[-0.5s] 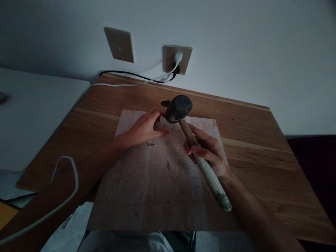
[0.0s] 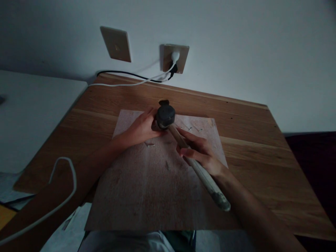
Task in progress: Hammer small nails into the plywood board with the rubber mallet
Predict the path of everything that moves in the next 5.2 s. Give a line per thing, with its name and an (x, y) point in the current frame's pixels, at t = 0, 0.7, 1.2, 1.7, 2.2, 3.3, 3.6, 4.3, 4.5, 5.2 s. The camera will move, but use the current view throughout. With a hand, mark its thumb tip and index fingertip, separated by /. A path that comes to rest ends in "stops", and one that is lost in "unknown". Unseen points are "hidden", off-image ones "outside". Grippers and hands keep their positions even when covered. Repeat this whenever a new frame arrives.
black rubber mallet with wooden handle: (186, 149) (193, 146) (187, 148) (196, 142) (194, 143) (193, 144) stops
small metal nail: (167, 141) (167, 141) (167, 141) (169, 142) (160, 114) (156, 123) (156, 123) stops
left hand: (164, 132)/(164, 116) (161, 128)/(162, 124) (165, 131)/(161, 107) (168, 143)/(166, 142) (160, 117)/(158, 117) (155, 123)/(154, 122) (154, 124)/(154, 124) (155, 125)/(154, 125) stops
right hand: (181, 151)/(171, 128) (186, 148)/(177, 124) (182, 149)/(172, 127) (188, 139)/(181, 120) (188, 140)/(180, 120) (187, 141)/(179, 122) stops

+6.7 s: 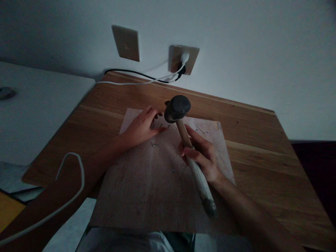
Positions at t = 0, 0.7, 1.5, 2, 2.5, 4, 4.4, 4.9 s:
small metal nail: (155, 145) (155, 145) (153, 127) (152, 123) stops
left hand: (163, 128)/(161, 119) (166, 137)/(163, 116) (153, 130)/(150, 132) (151, 124)/(152, 125) stops
right hand: (183, 149)/(176, 124) (176, 152)/(168, 129) (186, 146)/(179, 125) (186, 145)/(179, 125) (185, 145)/(178, 124) (185, 146)/(178, 125) (185, 146)/(177, 126) (182, 146)/(172, 124)

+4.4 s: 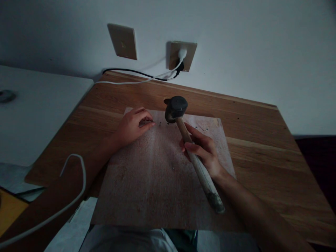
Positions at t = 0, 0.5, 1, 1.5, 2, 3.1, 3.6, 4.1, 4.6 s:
black rubber mallet with wooden handle: (190, 146) (187, 146) (173, 142) (176, 144) (190, 138) (187, 139) (187, 139) (185, 140) (162, 144)
small metal nail: (173, 165) (173, 165) (173, 165) (173, 165) (175, 166) (145, 120) (144, 120) (144, 122) hidden
left hand: (152, 123)/(151, 123) (151, 124)/(152, 123) (155, 129)/(152, 111) (155, 128)/(152, 109) (172, 170)/(173, 174) (145, 123)/(146, 122) (143, 123)/(146, 119) (144, 123)/(144, 121) (147, 129)/(142, 110)
right hand: (183, 144)/(176, 123) (180, 143)/(170, 121) (165, 143)/(159, 121) (168, 143)/(162, 123) (184, 136)/(178, 121) (183, 140)/(177, 121) (183, 140)/(177, 122) (181, 142)/(174, 120) (153, 144)/(146, 122)

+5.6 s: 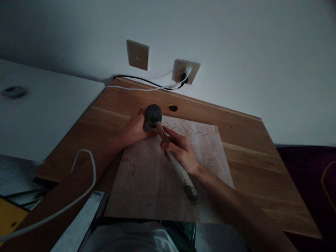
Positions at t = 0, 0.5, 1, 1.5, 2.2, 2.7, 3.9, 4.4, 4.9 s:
black rubber mallet with wooden handle: (167, 146) (199, 182) (286, 195) stops
plywood board: (170, 160) (170, 160) (170, 160) (171, 161) (231, 165) (261, 179) (257, 173) stops
left hand: (156, 132)/(153, 113) (155, 130)/(153, 109) (154, 125)/(154, 112) (149, 172)/(154, 150) (224, 175)/(217, 155) (209, 152)/(206, 148) (177, 140)/(177, 140) (178, 111)/(187, 122) (174, 110)/(188, 124)
right hand: (161, 146)/(155, 126) (203, 174)/(195, 167) (196, 197)/(190, 175) (208, 198)/(210, 181) (275, 201)/(267, 191) (284, 215)/(269, 205) (179, 167)/(178, 173) (181, 167)/(177, 171) (181, 168)/(178, 171)

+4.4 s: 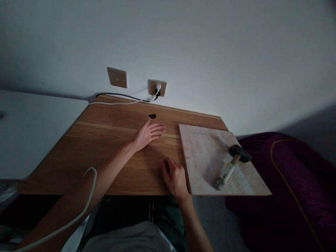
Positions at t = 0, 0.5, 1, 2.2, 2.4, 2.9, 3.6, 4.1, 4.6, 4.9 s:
plywood board: (217, 155) (217, 155) (214, 155) (189, 161) (187, 161) (185, 162) (158, 160) (152, 159) stops
left hand: (153, 117)/(163, 125) (151, 117)/(164, 127) (150, 116)/(162, 125) (154, 121)/(159, 124) (163, 136)/(162, 128) (165, 150)/(161, 132) (139, 141)/(136, 121) (145, 133)/(145, 126) (140, 132)/(147, 129) (140, 132)/(146, 128)
right hand: (162, 161)/(160, 166) (162, 161)/(161, 166) (174, 160)/(175, 149) (137, 168)/(149, 150) (128, 182)/(135, 163) (143, 179)/(151, 160) (131, 179)/(129, 158) (176, 124)/(177, 128) (167, 132)/(173, 135) (168, 132)/(173, 135)

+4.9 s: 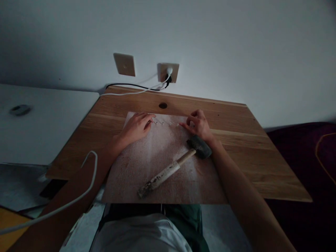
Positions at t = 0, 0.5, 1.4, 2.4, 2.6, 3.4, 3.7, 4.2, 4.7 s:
left hand: (149, 122)/(156, 118) (151, 121)/(154, 118) (153, 124)/(161, 124) (158, 120)/(155, 123) (158, 122)/(155, 124) (146, 121)/(147, 121) (157, 126)/(156, 128) (156, 126)/(155, 126) (155, 125)/(155, 124)
right hand: (180, 122)/(186, 126) (181, 122)/(185, 125) (183, 124)/(183, 124) (188, 123)/(197, 130) (189, 124)/(195, 130) (175, 123)/(181, 127) (178, 123)/(177, 125) (168, 122)/(173, 125) (168, 126)/(166, 127)

